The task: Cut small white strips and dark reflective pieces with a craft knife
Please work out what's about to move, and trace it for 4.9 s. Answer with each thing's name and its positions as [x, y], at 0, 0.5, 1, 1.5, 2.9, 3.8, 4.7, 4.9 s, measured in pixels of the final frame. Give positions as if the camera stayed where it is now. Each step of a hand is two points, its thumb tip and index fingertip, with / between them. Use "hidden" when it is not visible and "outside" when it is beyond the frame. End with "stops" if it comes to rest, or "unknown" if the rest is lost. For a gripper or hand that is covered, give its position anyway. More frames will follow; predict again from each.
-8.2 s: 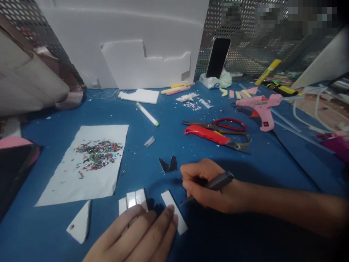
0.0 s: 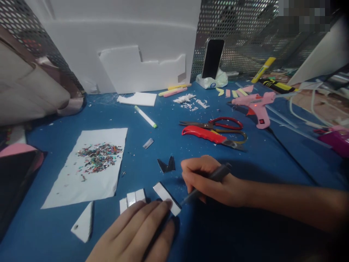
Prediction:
gray pen-style craft knife: [206, 183] [204, 202] [203, 205] [203, 205] [202, 180] [202, 188] [189, 174] [189, 174]
left hand: [163, 238]/[174, 222] [168, 225]/[154, 216] [160, 216]/[161, 217] [158, 218]/[160, 220] [161, 246]/[172, 228] [163, 245]/[169, 225] [158, 228]/[168, 210] [157, 229]/[166, 212]
right hand: [182, 176]/[197, 193] [188, 225]/[187, 212] [189, 233]/[188, 218] [189, 231]/[188, 218] [182, 173]/[189, 183] [180, 189]/[185, 194] [169, 170]/[180, 178] [170, 170]/[180, 178]

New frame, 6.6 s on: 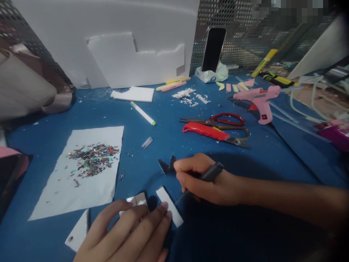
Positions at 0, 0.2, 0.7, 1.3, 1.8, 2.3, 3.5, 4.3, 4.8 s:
gray pen-style craft knife: [200, 183] [202, 187] [210, 187] [210, 182] [210, 183] [210, 183] [213, 183] [218, 184] [222, 182]
white rectangular strip: [170, 207] [170, 207] [166, 214] [167, 213] [169, 209] [170, 207] [170, 200] stops
left hand: [162, 237]/[172, 216] [161, 237]/[173, 219] [166, 243]/[175, 229] [167, 250]/[177, 230] [168, 251]/[175, 232] [159, 242]/[186, 230] [167, 237]/[173, 216] [150, 206]/[154, 174] [165, 229]/[176, 208]
right hand: [177, 180]/[198, 189] [178, 186]/[200, 196] [185, 182]/[203, 196] [187, 173]/[201, 192] [187, 173]/[201, 192] [188, 174]/[202, 192] [190, 171]/[205, 191] [193, 172]/[209, 193] [196, 172]/[213, 190]

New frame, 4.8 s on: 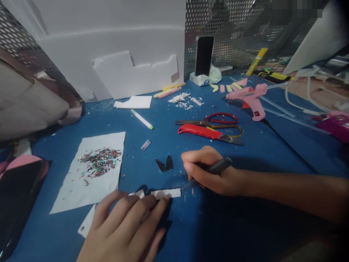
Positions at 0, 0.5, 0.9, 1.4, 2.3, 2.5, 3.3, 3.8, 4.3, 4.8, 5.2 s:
gray pen-style craft knife: [207, 174] [204, 171] [206, 173] [208, 181] [208, 181] [205, 173] [206, 179] [206, 175] [206, 174] [207, 180] [205, 169]
right hand: [184, 167]/[200, 182] [182, 162]/[199, 177] [184, 167]/[202, 178] [183, 174]/[202, 181] [182, 173]/[202, 180] [183, 166]/[199, 179] [183, 174]/[200, 182] [183, 169]/[199, 180] [183, 167]/[200, 180] [183, 171]/[199, 183] [184, 159]/[197, 176]

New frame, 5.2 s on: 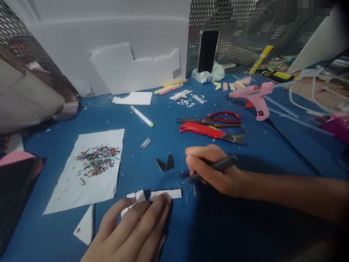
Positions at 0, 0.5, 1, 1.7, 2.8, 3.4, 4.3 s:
gray pen-style craft knife: [210, 170] [208, 180] [209, 187] [199, 177] [207, 178] [209, 183] [207, 172]
white rectangular strip: [166, 194] [167, 196] [167, 195] [168, 192] [181, 198] [184, 209] [185, 208]
left hand: [162, 223]/[170, 207] [159, 233]/[167, 217] [156, 224]/[163, 210] [178, 247]/[182, 207] outside/[175, 221] outside/[171, 207] [170, 240]/[184, 211]
right hand: [187, 159]/[201, 177] [185, 180]/[194, 186] [185, 192]/[192, 192] [180, 183]/[174, 174] [181, 179]/[179, 182] [185, 186]/[182, 192] [187, 164]/[198, 179]

